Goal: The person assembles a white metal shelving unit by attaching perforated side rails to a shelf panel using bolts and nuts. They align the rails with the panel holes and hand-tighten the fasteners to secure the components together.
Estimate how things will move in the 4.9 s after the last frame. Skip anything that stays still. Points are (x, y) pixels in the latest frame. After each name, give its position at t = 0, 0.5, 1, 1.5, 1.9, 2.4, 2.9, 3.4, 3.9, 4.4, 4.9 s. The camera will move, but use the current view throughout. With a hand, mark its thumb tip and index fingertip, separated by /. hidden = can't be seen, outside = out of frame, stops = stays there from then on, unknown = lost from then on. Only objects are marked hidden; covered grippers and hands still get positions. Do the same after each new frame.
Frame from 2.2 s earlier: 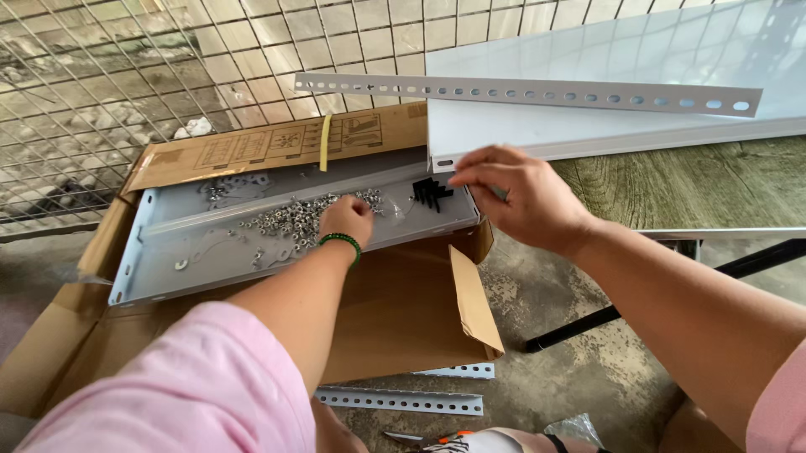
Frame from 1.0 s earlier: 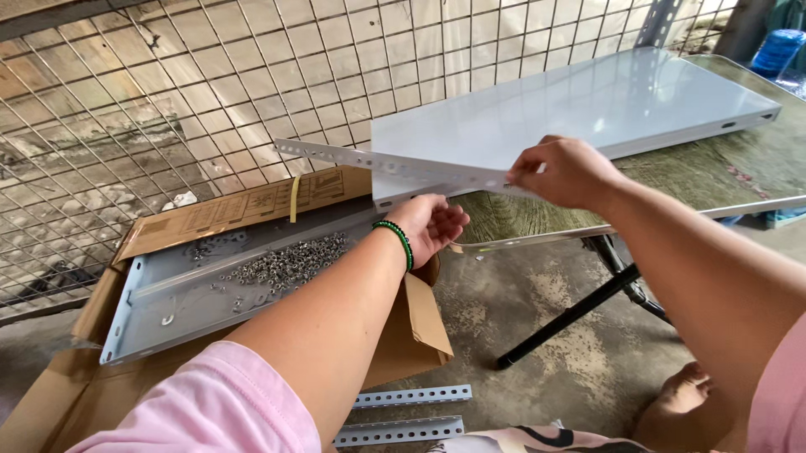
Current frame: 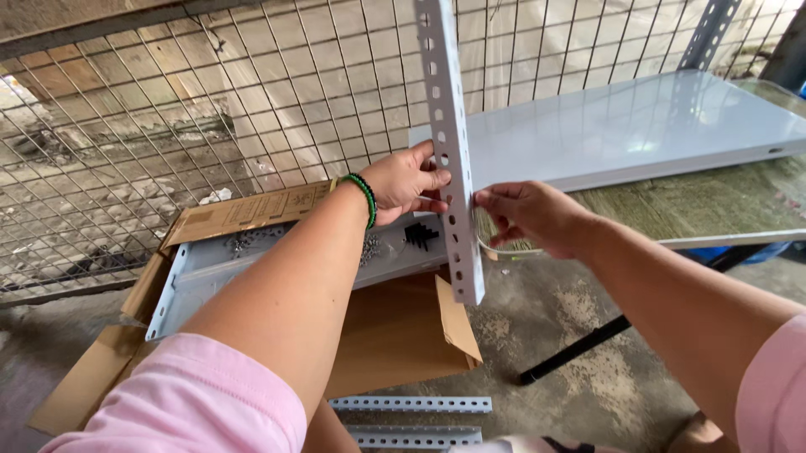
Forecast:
white perforated angle rail: (446, 120) (449, 122) (457, 118) (436, 104) (446, 111) (451, 127) (452, 126) (433, 127) (406, 121) (460, 92) (478, 91)
white metal shelf panel with attached post: (617, 132) (617, 132) (617, 132) (617, 132) (617, 132) (592, 125) stops
left hand: (451, 174)/(460, 160) (440, 183)/(443, 161) (443, 238)/(427, 193) (425, 230)/(397, 193) (414, 193)/(414, 203) (429, 199)/(443, 212) (435, 202)/(438, 208) (410, 173)/(416, 181) (423, 188)/(402, 202) (490, 136)/(464, 162) (518, 154)/(484, 165)
right hand: (482, 194)/(467, 209) (462, 170)/(453, 185) (459, 174)/(453, 188) (443, 138)/(438, 156) (456, 153)/(448, 166) (462, 178)/(453, 190) (456, 170)/(449, 182) (440, 171)/(432, 183) (557, 181)/(545, 179) (507, 196)/(489, 197) (501, 206)/(493, 223)

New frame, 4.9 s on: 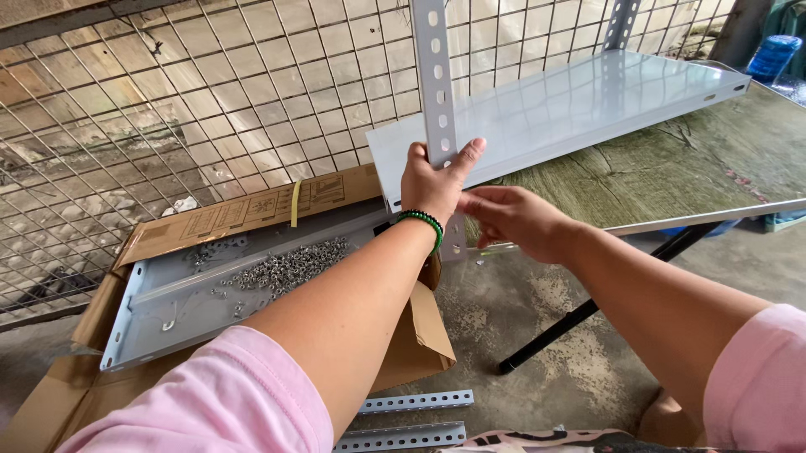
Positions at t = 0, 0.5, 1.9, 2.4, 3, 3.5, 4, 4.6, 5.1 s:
white perforated angle rail: (435, 78) (365, 95) (615, 115) (657, 146) (605, 174) stops
white metal shelf panel with attached post: (560, 113) (560, 113) (560, 113) (560, 113) (552, 113) (543, 115) (550, 122) (581, 112) (581, 126)
small silver bolt: hidden (556, 194) hidden hidden (594, 138) (597, 146) (601, 162) hidden hidden
left hand: (478, 143)/(446, 156) (380, 147)/(382, 160) (535, 189)/(500, 177) (524, 202)/(502, 188) (386, 151)/(359, 164) (400, 157)/(385, 195) (395, 167)/(365, 197) (390, 168)/(372, 190) (398, 174)/(372, 204)
right hand: (465, 198)/(459, 215) (545, 172)/(534, 174) (594, 159)/(585, 158) (597, 153)/(597, 139) (589, 129)/(593, 133) (587, 117)/(587, 127) (585, 149)/(599, 155) (616, 134)/(616, 156) (611, 153)/(616, 172)

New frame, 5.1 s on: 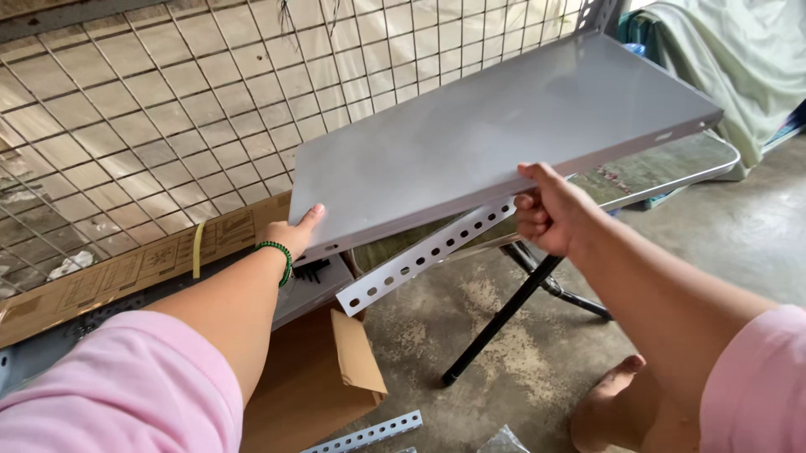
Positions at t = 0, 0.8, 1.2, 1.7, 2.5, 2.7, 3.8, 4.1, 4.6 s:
white metal shelf panel with attached post: (497, 141) (438, 173) (392, 175) (368, 192) (371, 181) (370, 179) (355, 178) stops
left hand: (324, 205)/(302, 239) (511, 230)/(500, 148) (437, 221)/(454, 148) (395, 258)/(419, 190) (391, 233)/(418, 171) (392, 235)/(419, 172) (371, 217)/(397, 157) (368, 214)/(396, 157) (371, 221)/(398, 161)
right hand: (524, 168)/(530, 186) (439, 226)/(444, 244) (449, 227)/(437, 229) (505, 163)/(489, 158) (504, 168)/(495, 163) (497, 168)/(496, 154) (505, 144)/(494, 147) (505, 138)/(494, 144) (493, 153)/(497, 119)

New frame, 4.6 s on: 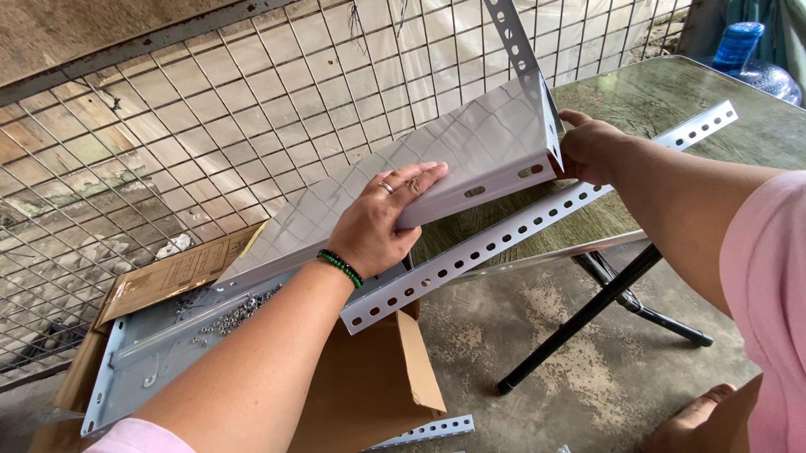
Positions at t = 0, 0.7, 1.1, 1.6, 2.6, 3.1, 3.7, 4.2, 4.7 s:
white perforated angle rail: (542, 214) (542, 214) (542, 214) (542, 214) (542, 214) (542, 214) (542, 214) (520, 226) (512, 270)
white metal shelf panel with attached post: (403, 180) (402, 177) (406, 181) (420, 182) (480, 156) (546, 130) (530, 138) (546, 145) (552, 167)
left hand: (414, 227)/(444, 167) (415, 231)/(447, 172) (427, 232)/(456, 173) (475, 203)/(479, 142) (301, 237)/(292, 269) (352, 184)/(337, 218) (371, 179)/(366, 210) (398, 215)/(393, 257) (367, 344)/(362, 312)
right hand: (555, 150)/(561, 112) (530, 122)/(548, 82) (544, 115)/(547, 87) (487, 183)/(476, 180) (603, 114)/(597, 113) (684, 94)/(646, 157) (558, 195)/(559, 198) (473, 265)/(466, 249) (520, 228)/(526, 259)

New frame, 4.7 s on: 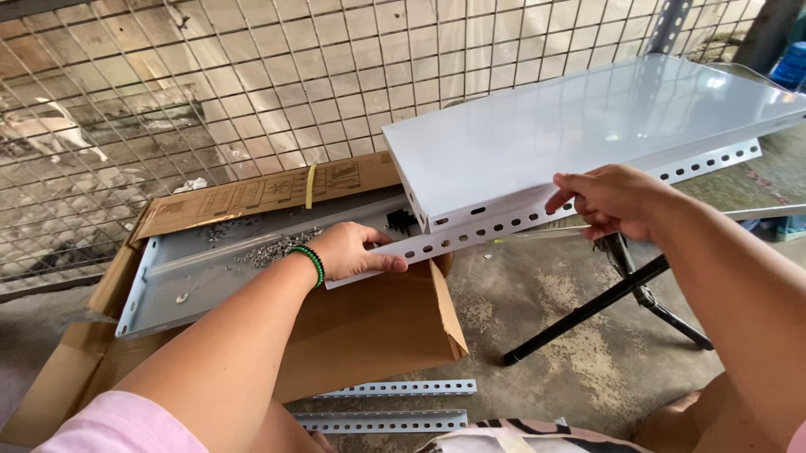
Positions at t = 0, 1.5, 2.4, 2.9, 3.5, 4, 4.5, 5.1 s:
white perforated angle rail: (548, 211) (591, 154) (554, 150) (407, 148) (351, 129) (359, 113) (341, 128) (370, 128)
white metal shelf panel with attached post: (592, 130) (530, 134) (533, 141) stops
left hand: (403, 269)/(391, 249) (361, 187)/(367, 194) (377, 213)/(385, 240) (422, 264)/(399, 252) (389, 175)/(372, 173) (383, 132)/(384, 147) (379, 173)/(373, 161) (399, 208)/(377, 173)
right hand: (553, 183)/(552, 214) (537, 192)/(528, 205) (531, 166)/(529, 188) (407, 191)/(407, 206) (421, 254)/(421, 270) (422, 259)/(420, 267) (413, 267)/(407, 272) (407, 277)/(406, 283)

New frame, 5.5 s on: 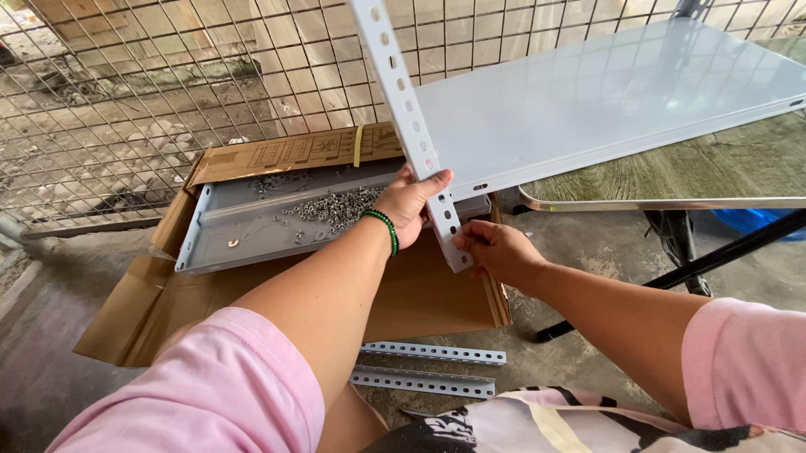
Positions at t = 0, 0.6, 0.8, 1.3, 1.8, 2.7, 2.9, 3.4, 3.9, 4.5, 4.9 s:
white perforated angle rail: (402, 91) (405, 99) (399, 100) (407, 104) (408, 106) (441, 107) (474, 104) (460, 116) (473, 119) (463, 123) (471, 109)
left hand: (446, 175)/(432, 160) (452, 180)/(436, 169) (451, 179)/(434, 169) (452, 182)/(437, 173) (421, 162)/(422, 160) (452, 189)/(441, 166) (468, 198)/(451, 172) (461, 198)/(443, 174) (336, 230)/(324, 231) (331, 242)/(317, 238) (403, 210)/(371, 163)
right hand: (457, 239)/(455, 246) (455, 268)/(460, 270) (452, 250)/(458, 262) (450, 224)/(446, 232) (451, 207)/(446, 218) (466, 226)/(461, 219) (466, 223)/(465, 216) (462, 223)/(460, 213) (463, 212)/(459, 204) (455, 214)/(449, 203) (460, 217)/(455, 209)

